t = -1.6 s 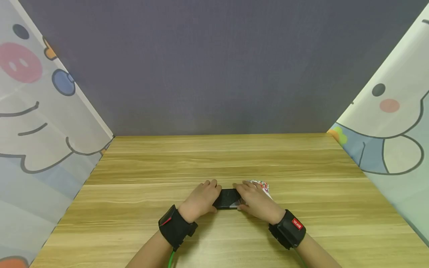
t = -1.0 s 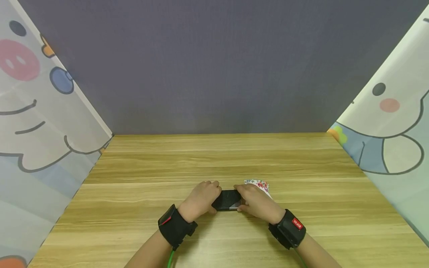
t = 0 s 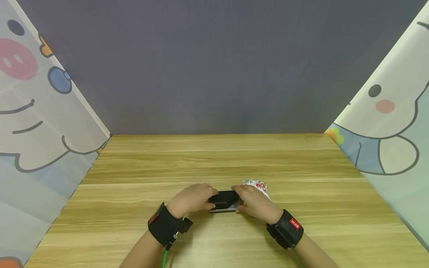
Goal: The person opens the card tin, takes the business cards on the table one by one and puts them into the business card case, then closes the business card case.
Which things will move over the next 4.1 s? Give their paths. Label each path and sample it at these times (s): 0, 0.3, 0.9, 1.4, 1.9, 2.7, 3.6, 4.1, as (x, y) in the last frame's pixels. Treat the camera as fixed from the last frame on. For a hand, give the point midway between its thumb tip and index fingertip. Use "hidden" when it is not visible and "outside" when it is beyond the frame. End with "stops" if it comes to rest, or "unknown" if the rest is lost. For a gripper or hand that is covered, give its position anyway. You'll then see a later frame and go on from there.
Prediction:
left hand: (216, 208) (214, 196) (214, 182) (213, 193) (211, 198) (210, 197) unknown
right hand: (234, 203) (233, 200) (234, 197) (234, 199) (233, 200) (253, 191) (259, 190) (257, 180)

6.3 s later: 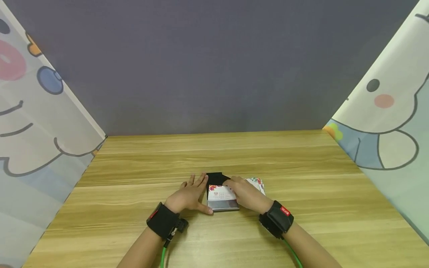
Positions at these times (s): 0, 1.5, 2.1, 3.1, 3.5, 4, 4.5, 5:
white business card with green leaves: (256, 185) hidden (251, 195) (250, 192) (250, 190) (248, 187) (249, 177) (237, 178)
right hand: (228, 192) (231, 192) (249, 188) (250, 185) (252, 188) (252, 186) (255, 176) (243, 176)

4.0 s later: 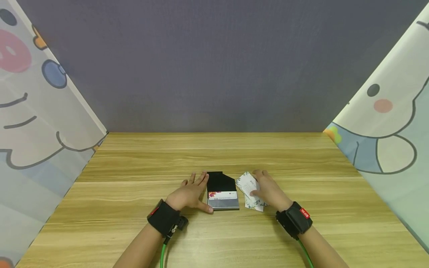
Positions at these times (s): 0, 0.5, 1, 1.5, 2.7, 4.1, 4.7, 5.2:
white business card with green leaves: (249, 186) (251, 176) (239, 177) (224, 184) (222, 194) stops
right hand: (253, 186) (256, 176) (244, 176) (229, 183) (226, 193) (247, 185) (251, 186) (252, 185)

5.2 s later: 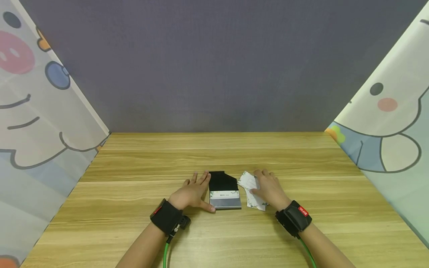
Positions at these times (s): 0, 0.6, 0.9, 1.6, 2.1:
white business card with green leaves: (251, 184) (252, 182) (252, 179) (241, 178) (230, 180)
right hand: (254, 185) (258, 179) (258, 178) (249, 176) (236, 177)

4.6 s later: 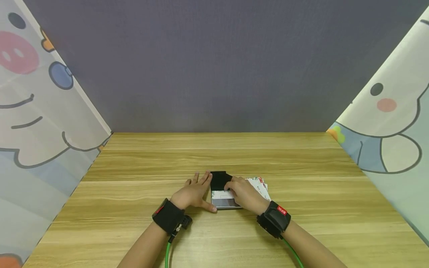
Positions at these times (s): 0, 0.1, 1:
right hand: (228, 195) (228, 195) (246, 187)

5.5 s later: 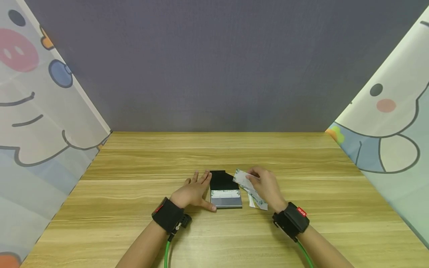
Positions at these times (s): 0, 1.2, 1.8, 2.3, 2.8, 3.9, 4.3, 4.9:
white business card with green leaves: (246, 181) (226, 187) (226, 190) (225, 191) stops
right hand: (248, 178) (223, 185) (224, 186) (225, 191) (226, 193) (237, 189) (248, 188) (254, 188)

